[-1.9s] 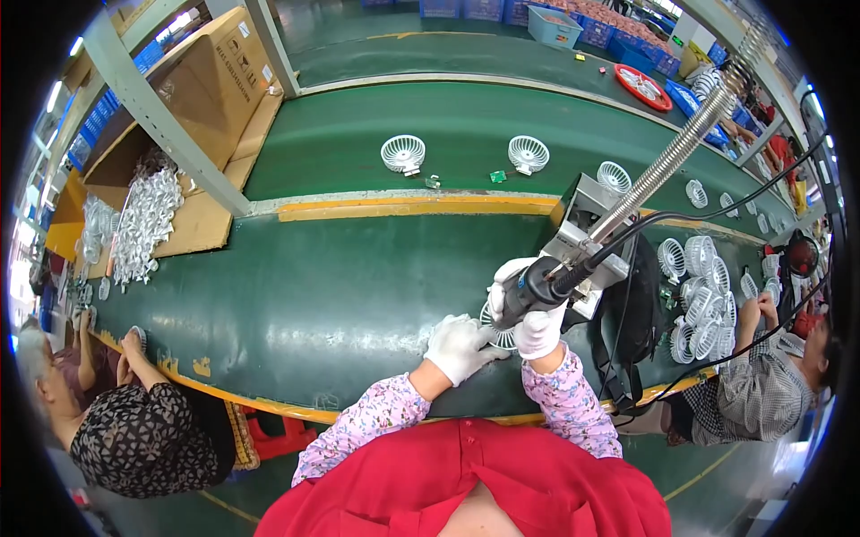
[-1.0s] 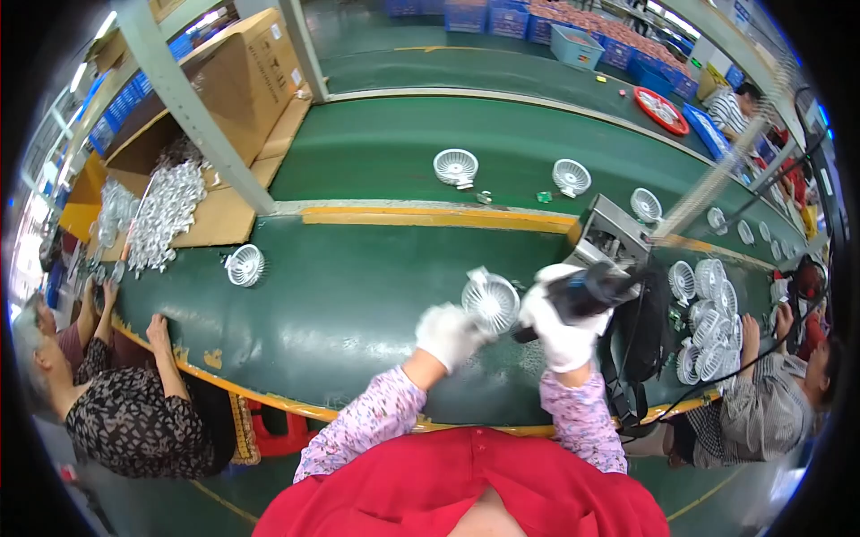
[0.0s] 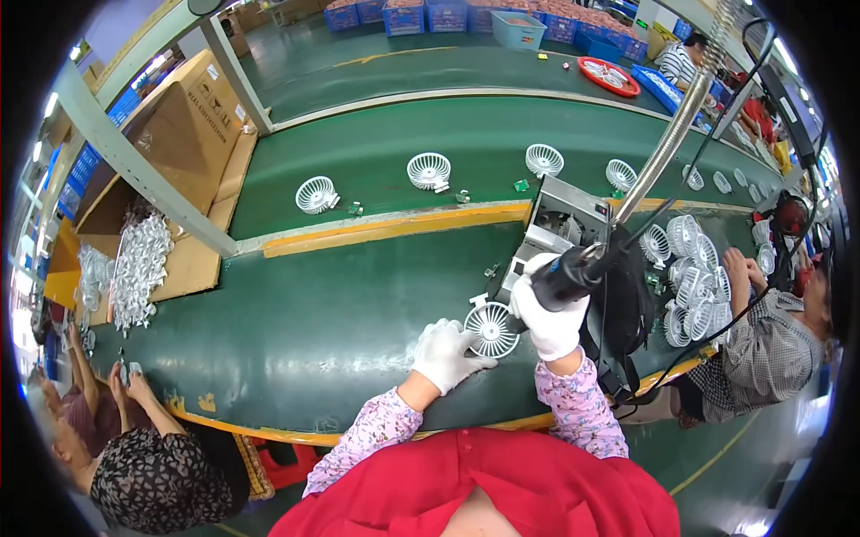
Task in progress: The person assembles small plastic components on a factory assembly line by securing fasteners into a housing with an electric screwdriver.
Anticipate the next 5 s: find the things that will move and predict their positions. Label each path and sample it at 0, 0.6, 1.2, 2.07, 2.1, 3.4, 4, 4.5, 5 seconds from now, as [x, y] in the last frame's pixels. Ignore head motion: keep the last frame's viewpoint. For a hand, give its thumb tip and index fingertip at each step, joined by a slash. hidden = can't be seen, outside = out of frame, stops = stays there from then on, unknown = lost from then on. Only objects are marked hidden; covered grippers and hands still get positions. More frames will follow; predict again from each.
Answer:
black electric screwdriver: [562, 282] [610, 266] [531, 283] [571, 283] [568, 285] [599, 267] [554, 286] [527, 297] [613, 266]
white round fan housing: [492, 329] [492, 327] [488, 328] [488, 331] [488, 330] [314, 192] stops
white round fan housing: hidden hidden hidden hidden hidden [230, 306] [479, 329] [474, 329] [483, 330]
left hand: [490, 362]/[472, 347] [490, 364]/[473, 348] [491, 363]/[476, 349] [492, 363]/[476, 349] [493, 362]/[477, 348] [260, 309]/[241, 312] [485, 361]/[465, 348] [486, 360]/[466, 350] [487, 363]/[472, 349]
right hand: [515, 288]/[531, 267] [554, 264]/[575, 244] [491, 291]/[502, 274] [520, 286]/[536, 263] [515, 292]/[532, 268] [549, 264]/[570, 246] [502, 294]/[521, 272] [485, 302]/[496, 287] [556, 261]/[578, 242]

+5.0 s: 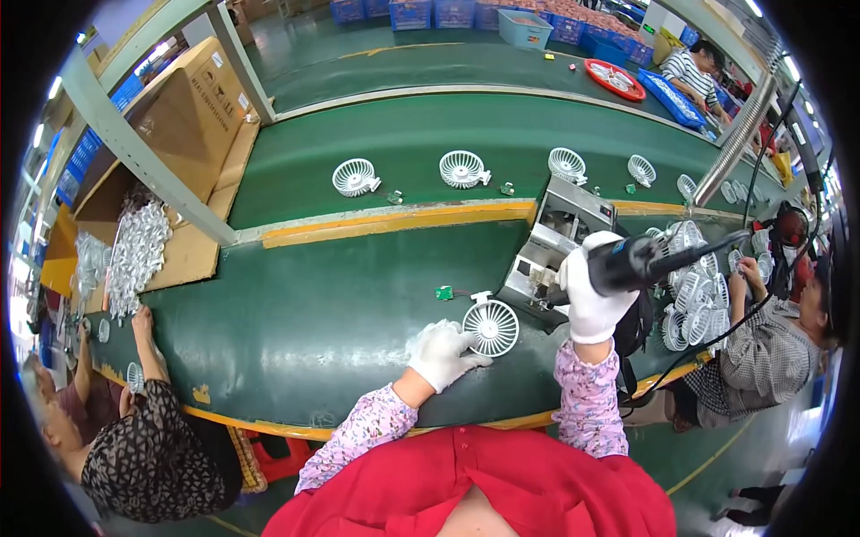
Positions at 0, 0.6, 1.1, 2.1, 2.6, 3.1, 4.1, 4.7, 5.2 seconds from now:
black electric screwdriver: [617, 268] [515, 292] [514, 291] [591, 280] [565, 286] [534, 283] [557, 285] [509, 290] [617, 268]
white round fan housing: [490, 328] [480, 336] [477, 334] [386, 175] stops
white round fan housing: hidden hidden hidden [270, 287] [484, 320] [480, 319] [488, 325] [480, 333] [298, 193]
left hand: [487, 361]/[473, 346] [491, 360]/[475, 348] [490, 358]/[476, 347] [298, 296]/[279, 292] [482, 349]/[484, 322] [484, 348]/[484, 323] [490, 355]/[481, 331] [493, 352]/[480, 338] [406, 296]/[393, 280]
right hand: [561, 261]/[584, 244] [473, 300]/[486, 281] [474, 304]/[486, 284] [537, 284]/[560, 259] [516, 284]/[539, 264] [494, 285]/[508, 270] [507, 289]/[526, 269] [469, 301]/[480, 283] [567, 263]/[593, 243]

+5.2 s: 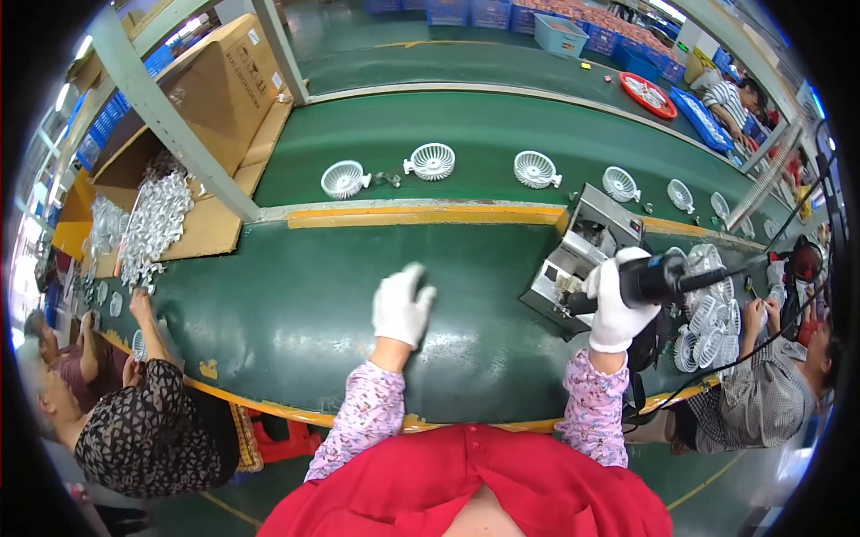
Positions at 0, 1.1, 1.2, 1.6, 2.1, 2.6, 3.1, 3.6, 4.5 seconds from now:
black electric screwdriver: [642, 282] [586, 307] [582, 306] [582, 305] [580, 304] [595, 307] [593, 298] [570, 297] [630, 286]
white round fan housing: hidden [135, 339] [135, 339] [135, 339] [135, 339] [135, 339] [498, 325] [516, 330] [519, 328]
right hand: [594, 272]/[621, 255] [538, 306]/[562, 285] [536, 306]/[560, 284] [534, 307]/[558, 285] [531, 307]/[554, 282] [549, 305]/[572, 282] [547, 293]/[569, 274] [528, 296]/[548, 280] [578, 276]/[602, 260]

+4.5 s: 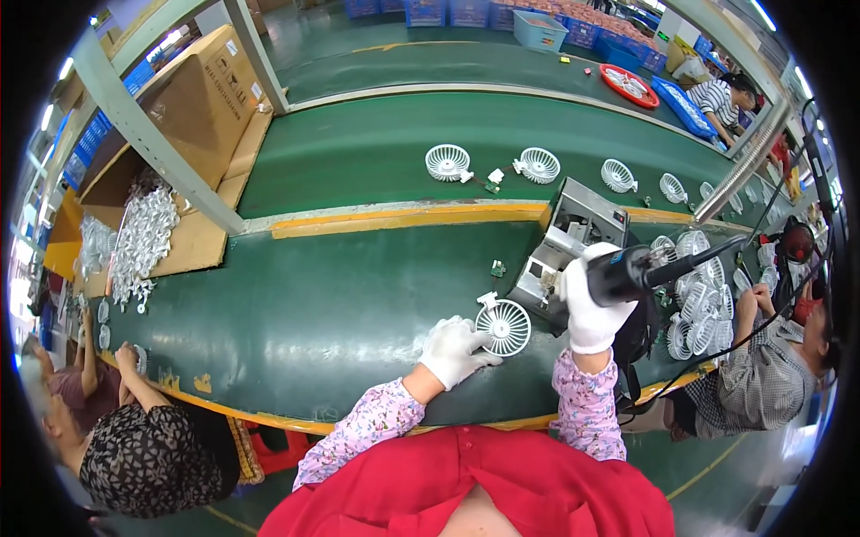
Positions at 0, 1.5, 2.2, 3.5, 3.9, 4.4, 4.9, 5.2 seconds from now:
black electric screwdriver: [615, 278] [517, 300] [632, 267] [542, 282] [623, 268] [527, 299] [522, 298] [628, 282]
white round fan housing: [503, 328] [488, 338] [383, 166] stops
white round fan housing: hidden [215, 298] [241, 283] [501, 327] [500, 326] [494, 329] [492, 331] [367, 221]
left hand: [497, 360]/[485, 347] [500, 358]/[485, 345] [260, 287]/[246, 294] [493, 360]/[479, 345] [494, 360]/[477, 346] [496, 359]/[478, 345] [495, 360]/[480, 344] [414, 288]/[388, 260]
right hand: [562, 272]/[586, 254] [476, 309]/[487, 290] [659, 289]/[606, 241] [545, 308]/[514, 270] [632, 302]/[600, 245] [517, 331]/[496, 285] [514, 332]/[492, 292] [648, 314]/[608, 251]

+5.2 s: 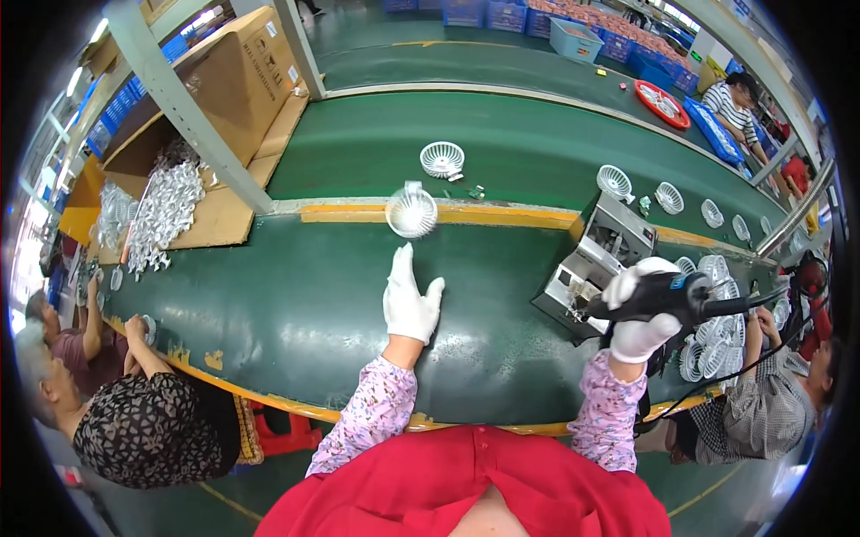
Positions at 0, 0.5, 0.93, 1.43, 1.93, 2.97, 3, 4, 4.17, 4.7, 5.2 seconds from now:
black electric screwdriver: [656, 298] [623, 310] [606, 311] [620, 317] [612, 307] [649, 299] [650, 295] [541, 306] [579, 308] [641, 298] [609, 313]
white round fan housing: [411, 212] [471, 159] stops
white round fan housing: [146, 329] [146, 329] [146, 329] [232, 268] [513, 323] [538, 330] [537, 330] [523, 339] [520, 330] [356, 169] [356, 169]
left hand: [442, 284]/[419, 254] [475, 317]/[473, 298] [475, 316]/[474, 296] [278, 259]/[245, 262] [494, 350]/[482, 333] [511, 368]/[503, 349] [512, 367]/[503, 348] [517, 363]/[505, 345] [505, 352]/[494, 336] [462, 303]/[454, 290] [422, 278]/[410, 266]
right hand: [672, 331]/[639, 266] [640, 336]/[603, 284] [628, 336]/[584, 289] [647, 341]/[603, 289] [619, 346]/[587, 285] [634, 334]/[617, 267] [644, 328]/[624, 263] [524, 339]/[513, 291] [583, 337]/[549, 287] [638, 332]/[626, 269] [634, 339]/[591, 286]

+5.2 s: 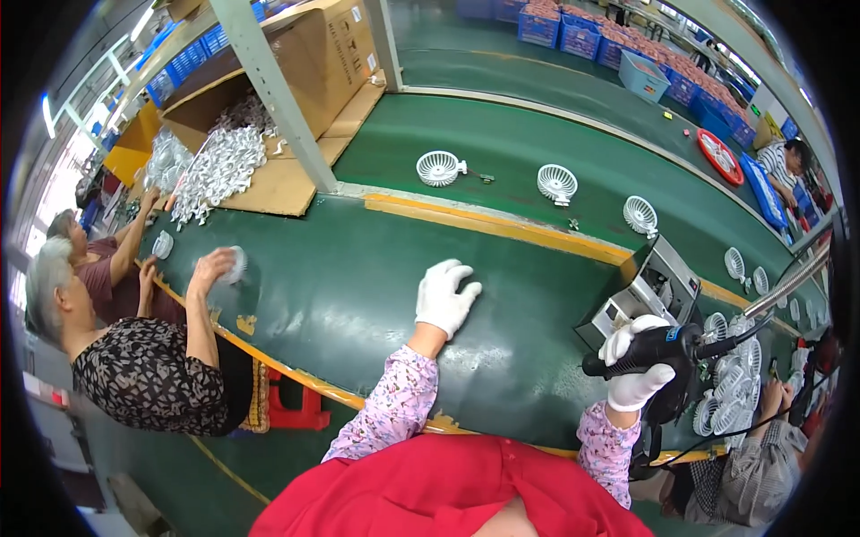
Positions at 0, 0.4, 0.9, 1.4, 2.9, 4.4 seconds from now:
black electric screwdriver: [652, 352] [659, 357] [649, 345] [619, 333] [597, 335] [657, 350]
white round fan housing: [232, 264] [232, 264] [563, 340] [573, 352] [565, 361] [442, 163]
left hand: [476, 286]/[466, 272] [333, 251]/[303, 247] [534, 367]/[527, 350] [544, 382]/[538, 362] [548, 387]/[538, 368] [379, 248]/[345, 237]
right hand: [670, 379]/[639, 324] [679, 386]/[649, 328] [652, 377]/[630, 318] [611, 358]/[600, 313] [582, 359]/[575, 317] [625, 337]/[641, 324]

